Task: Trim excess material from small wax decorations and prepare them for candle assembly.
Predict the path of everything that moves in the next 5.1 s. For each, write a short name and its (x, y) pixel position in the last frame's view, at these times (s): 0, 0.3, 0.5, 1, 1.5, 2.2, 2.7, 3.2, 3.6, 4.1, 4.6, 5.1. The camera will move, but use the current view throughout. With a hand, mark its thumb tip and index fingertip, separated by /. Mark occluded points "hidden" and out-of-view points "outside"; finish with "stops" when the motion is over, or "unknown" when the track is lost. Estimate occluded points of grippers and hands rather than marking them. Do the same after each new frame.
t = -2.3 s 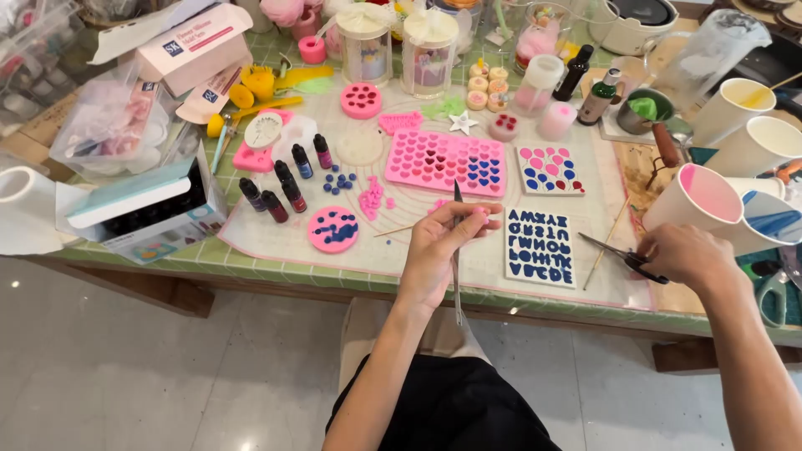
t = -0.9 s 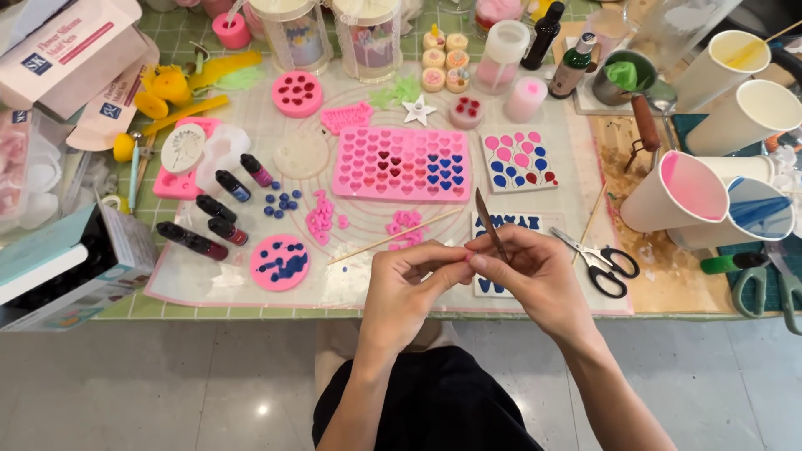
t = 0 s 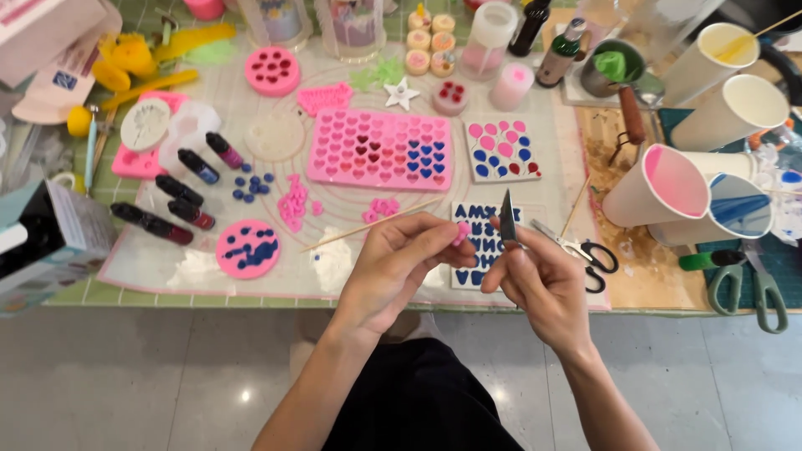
slim metal knife: (509, 238) (502, 254) (497, 256) (493, 258) (494, 264) (501, 267) (499, 267) (495, 264) (493, 265) (490, 267) (487, 263) (486, 270)
small pink wax decoration: (461, 232) (458, 236) (463, 241) (460, 247) (461, 251) stops
left hand: (444, 229)/(460, 232) (436, 236)/(454, 235) (441, 237)/(462, 237) (439, 244)/(456, 243) (441, 247)/(459, 248) (443, 254)/(460, 253) (446, 255)/(461, 255) (448, 251)/(462, 246) (446, 254)/(456, 245) (452, 259)/(459, 250) (443, 253)/(454, 246) (447, 258)/(455, 248)
right hand: (515, 251)/(495, 224) (509, 265)/(493, 242) (502, 267)/(493, 237) (499, 270)/(481, 236) (499, 273)/(486, 236) (510, 275)/(491, 243) (509, 276)/(491, 243) (506, 271)/(483, 236) (505, 272)/(478, 234) (504, 275)/(475, 241) (500, 270)/(472, 238) (494, 274)/(464, 239)

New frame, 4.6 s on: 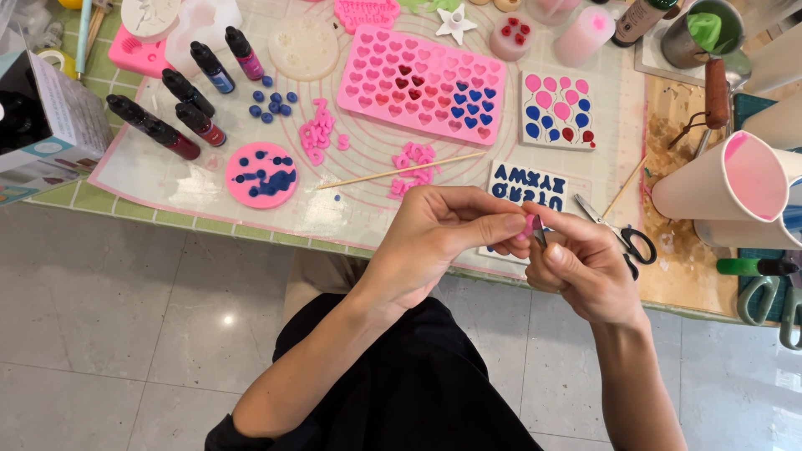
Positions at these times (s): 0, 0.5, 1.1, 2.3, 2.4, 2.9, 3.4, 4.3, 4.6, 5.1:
slim metal knife: (543, 239) (539, 247) (539, 219) (495, 241) (494, 244) (498, 250) (499, 259) (498, 244) stops
small pink wax decoration: (530, 225) (534, 229) (491, 206) (471, 220) (474, 227) (479, 238) (483, 248) (468, 224) (473, 230) (480, 232)
left hand: (509, 222)/(520, 215) (512, 229)/(521, 218) (481, 212)/(480, 201) (453, 229)/(463, 207) (453, 233)/(465, 213) (455, 243)/(469, 225) (461, 255)/(473, 240) (447, 231)/(458, 211) (447, 231)/(463, 214) (453, 230)/(473, 222)
right hand: (557, 250)/(530, 208) (550, 253)/(518, 207) (501, 219)/(496, 205) (501, 248)/(485, 200) (499, 252)/(483, 205) (504, 259)/(486, 213) (498, 270)/(482, 222) (506, 249)/(485, 219) stops

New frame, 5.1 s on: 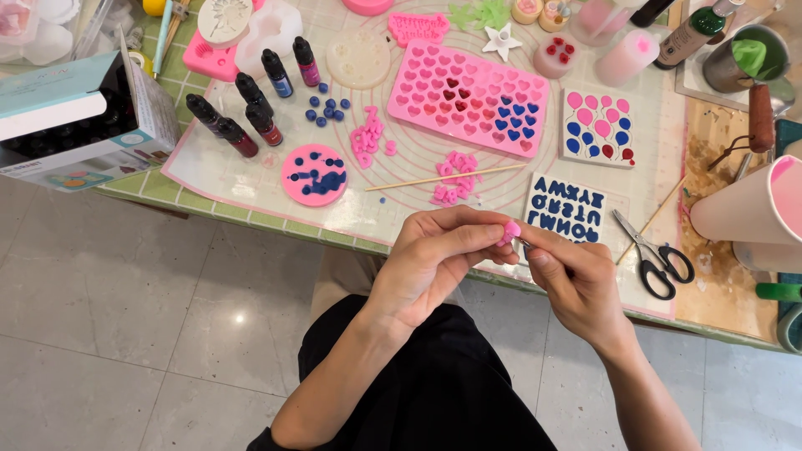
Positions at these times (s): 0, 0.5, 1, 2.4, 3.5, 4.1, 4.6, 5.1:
slim metal knife: (526, 248) (529, 257) (534, 247) (528, 233) (532, 239) (534, 234) (533, 238) (537, 243)
small pink wax decoration: (510, 233) (506, 244) (506, 233) (496, 215) (500, 223) (507, 220) (506, 222) (505, 228)
left hand: (484, 230)/(503, 223) (478, 238)/(500, 232) (483, 235)/(500, 224) (482, 228)/(482, 217) (482, 230)/(493, 215) (489, 228)/(500, 212) (488, 229)/(498, 214) (488, 235)/(497, 220)
right hand: (532, 247)/(515, 223) (531, 253)/(520, 229) (540, 243)/(523, 223) (538, 240)/(528, 223) (537, 241)/(525, 222) (537, 234)/(537, 208) (539, 237)/(528, 221) (543, 244)/(531, 232)

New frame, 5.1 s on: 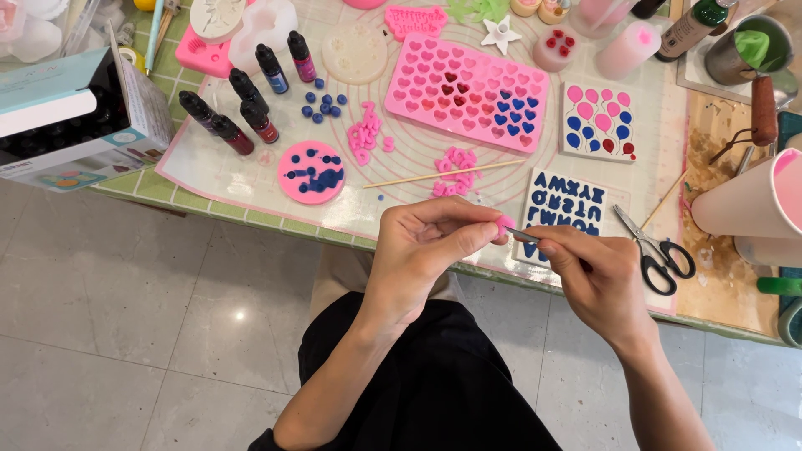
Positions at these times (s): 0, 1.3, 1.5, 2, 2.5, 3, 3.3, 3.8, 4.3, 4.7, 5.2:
slim metal knife: (536, 242) (535, 241) (535, 242) (559, 230) (538, 221) (525, 213) (517, 207) (510, 200) (514, 200) (531, 198) (537, 193)
small pink wax decoration: (504, 227) (503, 227) (502, 230) (500, 225) (493, 213) (483, 210) (479, 203) (466, 181) (480, 182) (502, 191) (440, 173)
left hand: (487, 233)/(496, 219) (484, 231)/(494, 219) (485, 235)/(495, 223) (483, 232)/(487, 219) (483, 219)/(477, 212) (478, 216)/(471, 209) (472, 210)/(466, 199) (461, 179)/(459, 169) (476, 185)/(477, 174) (498, 195)/(500, 186) (438, 185)/(442, 166)
right hand: (542, 243)/(530, 230) (542, 242)/(533, 231) (545, 244)/(534, 232) (542, 242)/(533, 224) (510, 219)/(497, 213) (495, 219)/(483, 210) (490, 212)/(478, 204) (480, 190)/(470, 186) (489, 194)/(475, 200) (515, 194)/(495, 202) (543, 207)/(528, 189)

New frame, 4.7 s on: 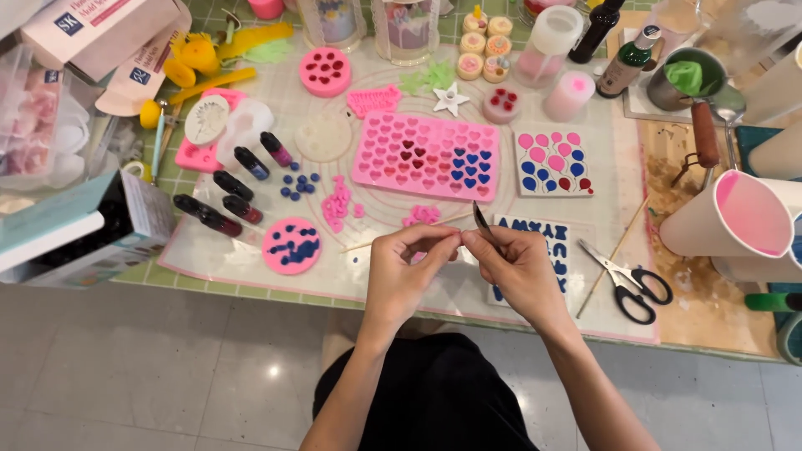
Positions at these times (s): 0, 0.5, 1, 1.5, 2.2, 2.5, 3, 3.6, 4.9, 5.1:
black-handled scissors: (623, 279) (623, 279) (623, 279) (623, 279) (631, 272) (665, 286) (507, 320) (425, 314) stops
slim metal knife: (491, 237) (496, 233) (648, 228) (647, 237) (642, 249) stops
small pink wax decoration: (460, 236) (403, 226) (399, 248) (399, 251) (399, 248) (399, 247) (400, 244) (391, 251) stops
left hand: (454, 240)/(457, 231) (402, 238)/(404, 220) (402, 257)/(398, 233) (406, 259)/(401, 237) (406, 259)/(400, 239) (401, 259)/(397, 236) (394, 256)/(392, 235) (386, 255)/(385, 245) (391, 261)/(386, 252) (392, 260)/(386, 252)
right hand: (471, 237)/(459, 244) (498, 245)/(486, 229) (647, 237)/(649, 218) (648, 240)/(650, 224) (647, 296)/(672, 279) (676, 291)/(679, 281) (517, 339)/(508, 311) (423, 342)/(429, 330) (424, 329)/(444, 331) (423, 327)/(445, 334)

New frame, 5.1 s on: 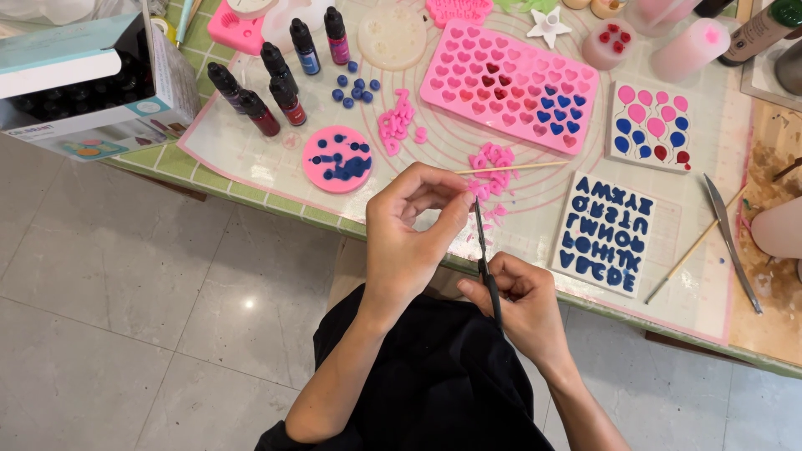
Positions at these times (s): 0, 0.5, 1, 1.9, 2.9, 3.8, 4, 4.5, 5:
black-handled scissors: (484, 266) (493, 265) (491, 266) (534, 252) (554, 233) (506, 284) (504, 283) (511, 281) (511, 280)
small pink wax decoration: hidden hidden hidden hidden (520, 248) (501, 218) (498, 215) (506, 217) (507, 215)
left hand: (469, 199)/(464, 188) (458, 196)/(454, 185) (456, 192)/(454, 184) (465, 183)/(467, 175) (502, 243)/(518, 234) (486, 209)/(495, 203) (488, 207)/(494, 199) (498, 206)/(502, 201) (500, 205)/(503, 200)
right hand: (464, 285)/(489, 297) (474, 291)/(481, 291) (476, 291)/(483, 291) (523, 269)/(512, 289) (529, 243)/(513, 257) (484, 318)/(493, 319) (481, 318)/(496, 322) (483, 307)/(506, 318) (484, 303)/(505, 318)

